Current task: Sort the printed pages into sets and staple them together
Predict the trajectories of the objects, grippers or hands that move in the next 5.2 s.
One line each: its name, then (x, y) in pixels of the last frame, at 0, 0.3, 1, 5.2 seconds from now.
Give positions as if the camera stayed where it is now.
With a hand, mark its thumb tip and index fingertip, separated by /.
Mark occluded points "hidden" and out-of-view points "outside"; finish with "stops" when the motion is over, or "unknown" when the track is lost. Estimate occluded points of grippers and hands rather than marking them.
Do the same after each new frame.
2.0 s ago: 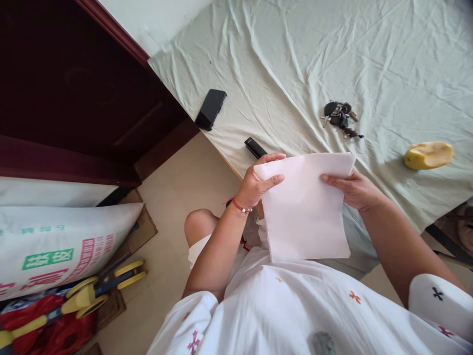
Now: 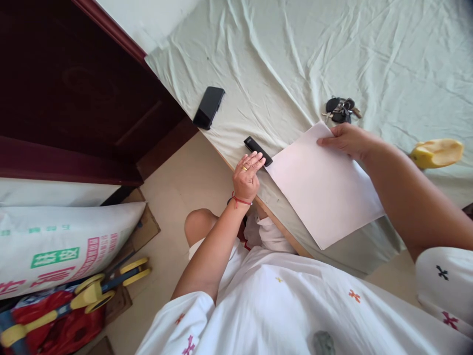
stack of white printed pages: (325, 185) (320, 184) (303, 179) (294, 184)
partly eaten yellow mango: (438, 153) (438, 153) (438, 153) (431, 144)
left hand: (253, 167)/(268, 159) (255, 168)/(268, 158) (276, 200)/(281, 207) (274, 191)/(276, 206)

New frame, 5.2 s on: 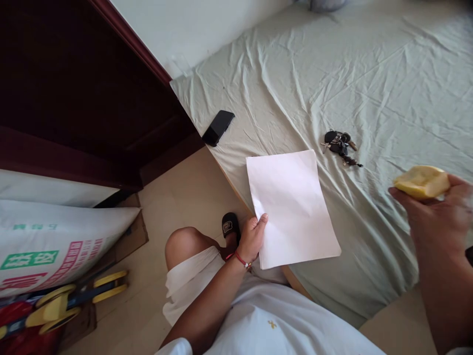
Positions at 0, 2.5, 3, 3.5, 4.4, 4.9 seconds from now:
stack of white printed pages: (291, 207) (305, 202) (295, 208) (295, 207) (306, 215) (305, 212)
partly eaten yellow mango: (421, 182) (409, 189) stops
left hand: (270, 213)/(271, 229) (260, 189)/(260, 187) (257, 189)/(259, 188) (258, 190)/(259, 190) (260, 191)/(260, 194) (261, 192)/(261, 193)
right hand: (380, 189)/(429, 176) (345, 169)/(350, 173) unknown

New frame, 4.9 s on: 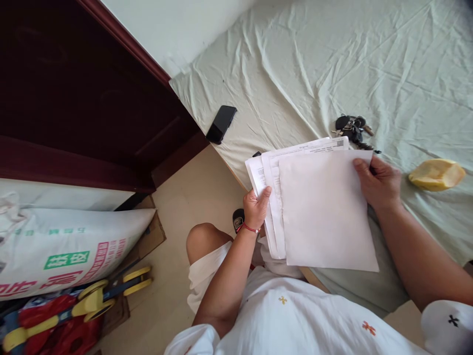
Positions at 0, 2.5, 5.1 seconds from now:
stack of white printed pages: (318, 205) (318, 195) (320, 198)
right hand: (354, 161)/(360, 174) (354, 163)/(357, 167) (347, 165)/(353, 165)

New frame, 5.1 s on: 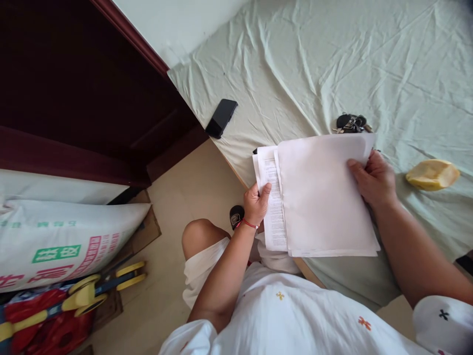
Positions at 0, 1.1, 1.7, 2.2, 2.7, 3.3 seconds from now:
stack of white printed pages: (319, 195) (316, 194) (316, 193) (308, 194) (307, 195) (317, 195)
right hand: (346, 163)/(352, 163) (349, 164)/(346, 159) (351, 162)/(349, 162) (381, 153)/(374, 155) unknown

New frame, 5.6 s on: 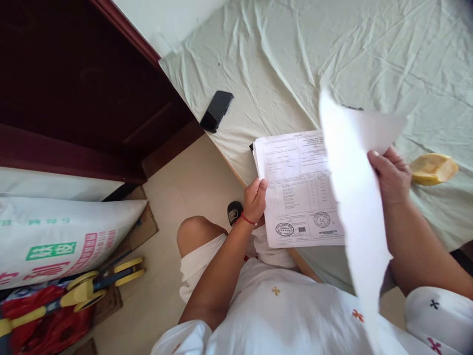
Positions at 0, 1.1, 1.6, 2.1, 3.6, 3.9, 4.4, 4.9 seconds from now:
stack of white printed pages: (303, 190) (309, 190) (307, 192) (305, 192) (309, 218) (311, 222) (314, 224) (307, 213)
left hand: (266, 179)/(262, 194) (268, 182)/(263, 196) (270, 183)/(265, 195) (269, 181)/(264, 195) (275, 205)/(277, 197) (276, 185)/(283, 181) (278, 185)/(285, 187) (259, 188)/(273, 184)
right hand: (366, 153)/(363, 148) (338, 162)/(343, 162) (333, 164)/(337, 163) (346, 159)/(344, 156) (288, 169)/(280, 170) (278, 171)/(272, 173) (278, 171)/(258, 163) (346, 151)/(343, 118)

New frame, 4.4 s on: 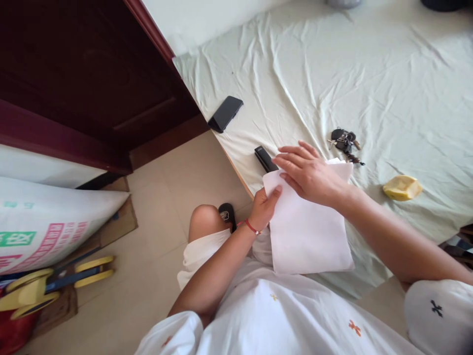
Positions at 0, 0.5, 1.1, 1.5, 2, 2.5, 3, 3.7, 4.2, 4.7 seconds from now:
stack of white printed pages: (310, 223) (306, 213) (305, 214) (305, 214) (305, 218) (307, 220) (307, 220) (307, 227) stops
left hand: (282, 186)/(286, 190) (265, 187)/(275, 186) (272, 190)/(272, 177) (280, 202)/(278, 187) (280, 202)/(279, 190) (281, 203)/(280, 194) (282, 204)/(283, 194) (279, 199)/(282, 196) (280, 200)/(280, 200) unknown
right hand: (284, 174)/(267, 165) (342, 163)/(341, 138) (320, 186)/(316, 186) (319, 179)/(316, 177) (322, 173)/(315, 170) (319, 174)/(318, 173) (318, 174)/(311, 174) (300, 180)/(282, 170) (267, 184)/(265, 184) (261, 185)/(265, 186)

